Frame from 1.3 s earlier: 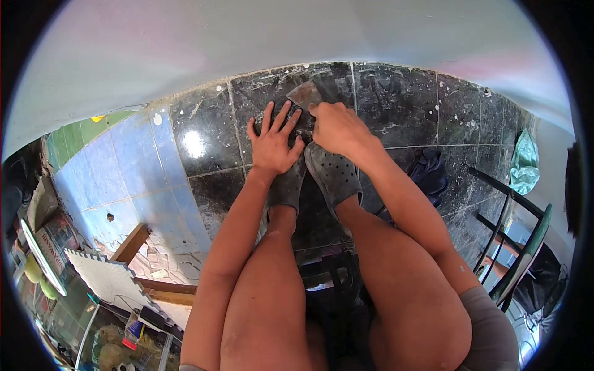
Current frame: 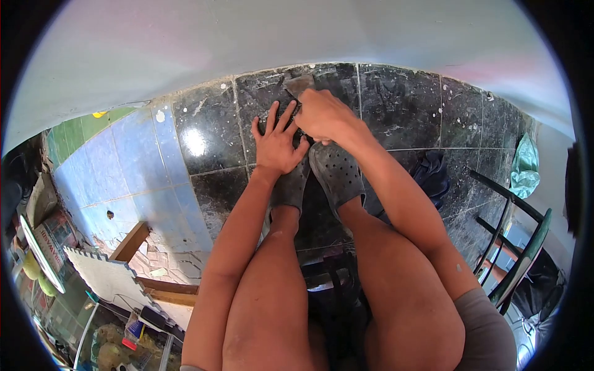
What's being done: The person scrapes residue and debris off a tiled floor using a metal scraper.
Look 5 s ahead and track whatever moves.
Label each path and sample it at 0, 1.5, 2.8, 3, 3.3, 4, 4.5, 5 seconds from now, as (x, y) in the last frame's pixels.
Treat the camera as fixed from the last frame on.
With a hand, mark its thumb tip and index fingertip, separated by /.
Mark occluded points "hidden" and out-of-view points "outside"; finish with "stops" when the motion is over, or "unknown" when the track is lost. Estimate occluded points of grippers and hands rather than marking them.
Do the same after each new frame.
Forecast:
metal scraper with wooden handle: (306, 96) (328, 84) (299, 89) (287, 93) (281, 93) (358, 119) (397, 120) (386, 120)
right hand: (304, 116)/(313, 127) (326, 103)/(329, 102) (298, 109)/(298, 99) (282, 109)/(284, 105) (274, 108)/(280, 106) (365, 136)/(358, 121) (399, 132)/(395, 118) (389, 131)/(384, 118)

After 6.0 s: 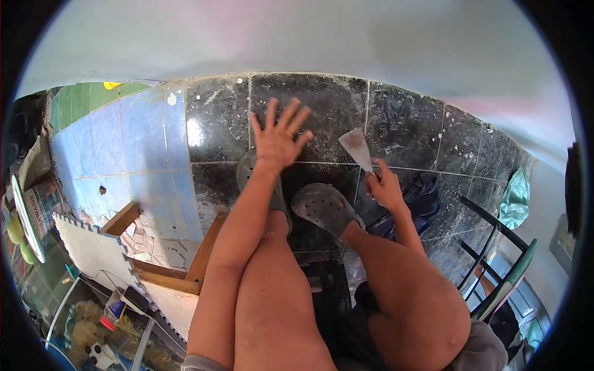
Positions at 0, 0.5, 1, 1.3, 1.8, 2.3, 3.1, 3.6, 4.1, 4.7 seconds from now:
metal scraper with wooden handle: (364, 160) (373, 168) (320, 148) (328, 161) (306, 144) (324, 169) (288, 145) (284, 134) (284, 133) (274, 118)
left hand: (311, 136)/(306, 109) (319, 158)/(325, 134) (219, 120)/(205, 107) (210, 125)/(195, 115) (213, 122)/(195, 114) unknown
right hand: (368, 173)/(370, 158) (373, 180)/(378, 161) (332, 165)/(317, 146) (333, 173)/(317, 155) (322, 169)/(308, 144) (326, 179)/(317, 161) (289, 155)/(283, 139) (289, 154)/(282, 135) (284, 139)/(277, 125) (275, 130)/(269, 117)

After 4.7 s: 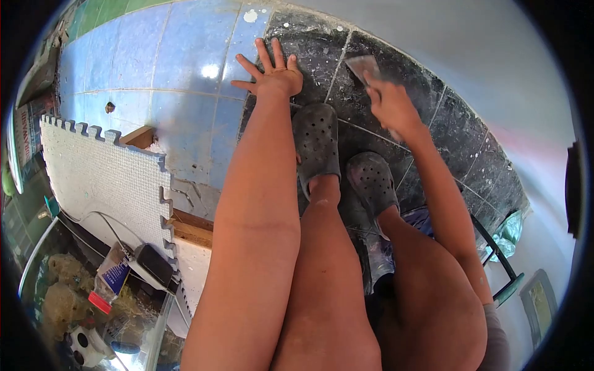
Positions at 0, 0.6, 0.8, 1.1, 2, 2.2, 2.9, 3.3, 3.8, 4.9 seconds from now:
metal scraper with wooden handle: (371, 80) (366, 115) (359, 107) (352, 109) (353, 120) (353, 116) (360, 114) (372, 129) (374, 128) (363, 106)
right hand: (371, 92)/(363, 77) (372, 129)/(359, 112) (367, 124)/(352, 106) (360, 129)/(350, 111) (356, 134)/(349, 116) (355, 131)/(348, 114) (363, 131)/(353, 113) (376, 145)/(367, 128) (378, 147)/(369, 130) (367, 121)/(359, 103)

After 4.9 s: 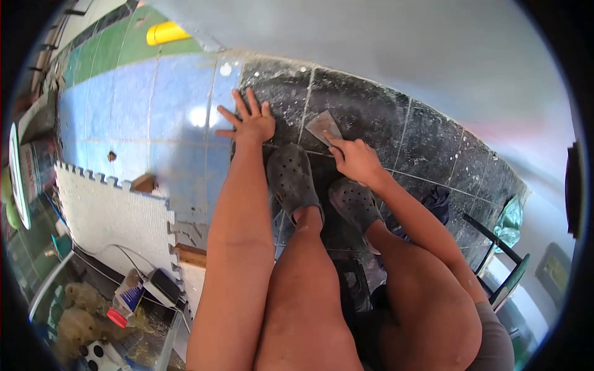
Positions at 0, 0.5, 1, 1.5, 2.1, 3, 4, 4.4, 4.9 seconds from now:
metal scraper with wooden handle: (331, 137) (432, 157) (454, 176) (449, 175) (462, 194) (451, 189) (468, 191) (461, 185) (428, 165)
left hand: (266, 103)/(248, 91) (306, 104)/(286, 85) (396, 157)/(402, 136) (411, 150)/(417, 129) (436, 162)/(444, 145) (387, 133)/(387, 108) (445, 152)/(448, 130) (433, 167)/(437, 163) (393, 164)/(398, 151)
right hand: (337, 150)/(328, 135) (428, 164)/(432, 153) (451, 177)/(454, 170) (447, 180)/(448, 172) (460, 198)/(461, 191) (449, 193)/(451, 185) (466, 195)/(467, 189) (454, 192)/(459, 183) (424, 177)/(424, 164)

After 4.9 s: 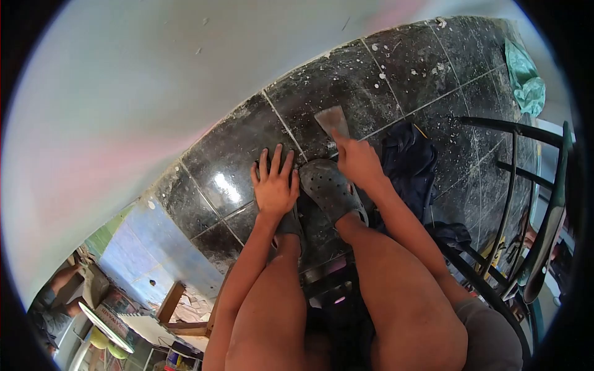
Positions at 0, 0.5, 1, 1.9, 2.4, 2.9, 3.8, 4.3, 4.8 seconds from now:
metal scraper with wooden handle: (338, 132) (339, 133) (340, 129) (323, 110) (323, 118) (321, 114) (316, 140) (312, 134) (314, 141)
right hand: (342, 149)/(335, 133) (342, 147)/(334, 133) (342, 147)/(336, 134) (323, 132)/(325, 123) (327, 136)/(328, 130) (325, 134)/(324, 127) (323, 161)/(322, 153) (320, 156)/(316, 145) (318, 159)/(318, 150)

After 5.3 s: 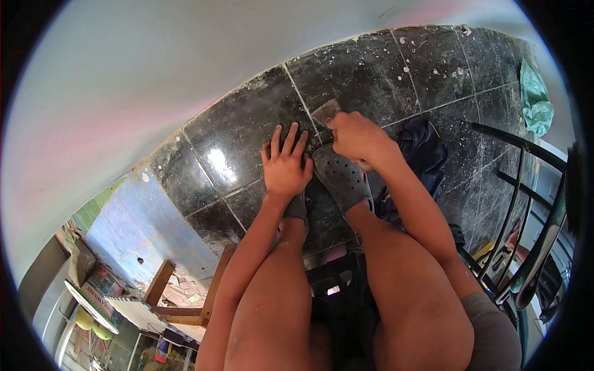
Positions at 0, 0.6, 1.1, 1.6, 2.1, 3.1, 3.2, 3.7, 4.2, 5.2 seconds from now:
metal scraper with wooden handle: (333, 121) (333, 121) (331, 118) (413, 123) (419, 115) (417, 106) (418, 102) (417, 104) stops
right hand: (336, 142)/(339, 135) (335, 142)/(336, 133) (335, 142)/(334, 131) (408, 154)/(409, 115) (419, 135)/(420, 120) (420, 125)/(415, 112) (421, 122)/(416, 109) (420, 125)/(416, 111) stops

